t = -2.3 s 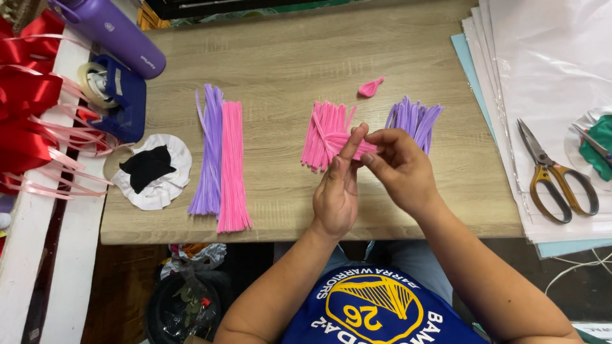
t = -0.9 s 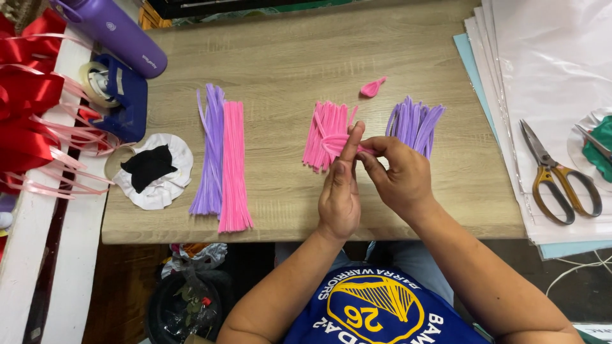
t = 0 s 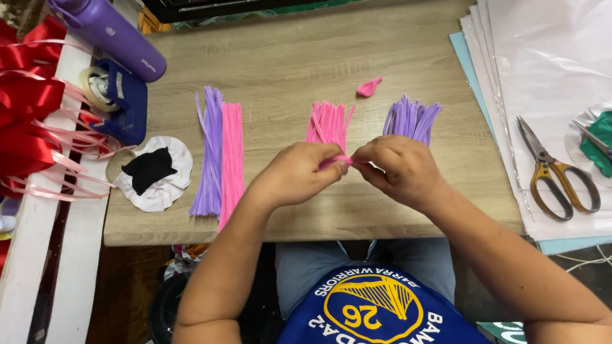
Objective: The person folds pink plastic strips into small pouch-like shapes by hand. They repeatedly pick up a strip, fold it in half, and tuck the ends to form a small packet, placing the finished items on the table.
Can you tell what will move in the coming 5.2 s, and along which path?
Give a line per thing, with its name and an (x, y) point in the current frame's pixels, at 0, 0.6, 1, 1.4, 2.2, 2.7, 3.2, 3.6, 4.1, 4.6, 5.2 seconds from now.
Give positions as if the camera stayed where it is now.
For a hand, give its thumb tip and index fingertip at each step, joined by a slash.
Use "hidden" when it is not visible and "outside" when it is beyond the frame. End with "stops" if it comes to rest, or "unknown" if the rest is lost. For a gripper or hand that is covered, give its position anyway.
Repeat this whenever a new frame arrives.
pink pipe-cleaner petal: (340, 161) (354, 164) (356, 164) (357, 159) (372, 176) (369, 165) (369, 170) (365, 175) (366, 171) (360, 170) (366, 171)
left hand: (344, 169)/(343, 173) (345, 167)/(342, 185) (349, 167)/(348, 183) (349, 162)/(341, 175) (362, 179)/(356, 196) (361, 169)/(360, 188) (355, 170)/(353, 186) (363, 174)/(359, 193) (361, 183)/(355, 181) (356, 172)/(354, 188) (352, 179)/(347, 177)
right hand: (358, 160)/(356, 158) (360, 170)/(360, 156) (367, 166)/(368, 163) (366, 162)/(366, 160) (366, 161)/(359, 154) (364, 171)/(366, 164) (371, 180)/(371, 173) (364, 175)/(367, 172) (368, 173)/(373, 169) (363, 170)/(362, 161) (366, 179)/(362, 180)

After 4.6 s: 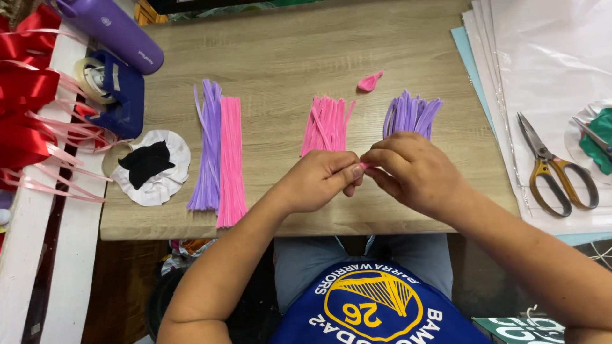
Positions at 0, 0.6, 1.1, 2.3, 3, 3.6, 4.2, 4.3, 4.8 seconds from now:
pink pipe-cleaner petal: (364, 166) (370, 167) (371, 179) (350, 154) (360, 159) (360, 150) (362, 151) (361, 150) (361, 158)
left hand: (360, 168)/(357, 185) (356, 176)/(351, 174) (365, 186)/(357, 183) (371, 181)/(368, 124) (320, 97)/(312, 46) (370, 153)/(390, 141) (353, 154)/(355, 130) (359, 151)/(358, 135) (364, 146)/(359, 132)
right hand: (367, 167)/(366, 158) (370, 175)/(366, 176) (371, 183)/(375, 182) (363, 168)/(357, 172) (366, 169)/(366, 182) (369, 161)/(359, 170) (371, 161)/(365, 171) (371, 160)/(364, 171) (371, 151)/(367, 154)

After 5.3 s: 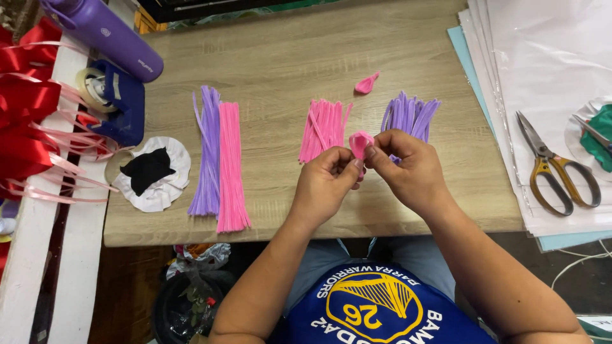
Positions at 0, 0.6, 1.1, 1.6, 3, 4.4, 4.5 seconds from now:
pink pipe-cleaner petal: (361, 147) (361, 146) (362, 142) (359, 154) (353, 163) (351, 159) (350, 158)
left hand: (360, 161)/(359, 162) (362, 161)/(363, 163) (365, 159)/(363, 161) (357, 166)/(357, 157) (353, 144)/(352, 137) (360, 167)/(356, 161) (359, 162)/(355, 159)
right hand: (367, 148)/(368, 152) (367, 149)/(369, 153) (372, 143)/(371, 146) (367, 148)/(366, 144) (358, 173)/(357, 179) (364, 173)/(360, 186) (363, 171)/(359, 183)

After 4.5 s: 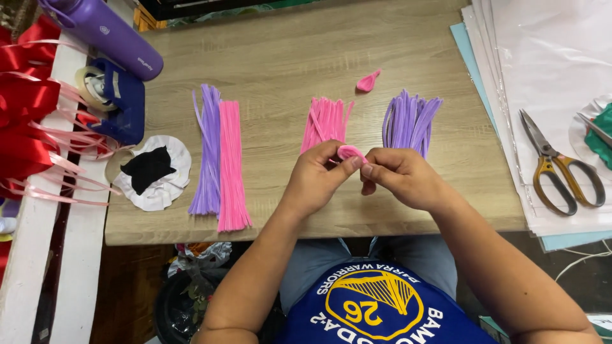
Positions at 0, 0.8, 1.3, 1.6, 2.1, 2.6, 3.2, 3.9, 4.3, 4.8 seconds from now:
left hand: (360, 159)/(356, 157) (364, 149)/(387, 149) (344, 149)/(337, 120) (352, 155)/(347, 154) (352, 159)/(347, 158) (354, 151)/(349, 147) (356, 150)/(350, 138) (350, 150)/(360, 133) (353, 154)/(352, 122) (349, 147)/(354, 121)
right hand: (364, 168)/(360, 181) (356, 166)/(352, 182) (363, 161)/(357, 176) (356, 163)/(350, 171) (352, 166)/(348, 174) (361, 158)/(355, 159) (359, 157)/(352, 162) (357, 159)/(353, 167) (356, 158)/(354, 169) (358, 160)/(356, 171)

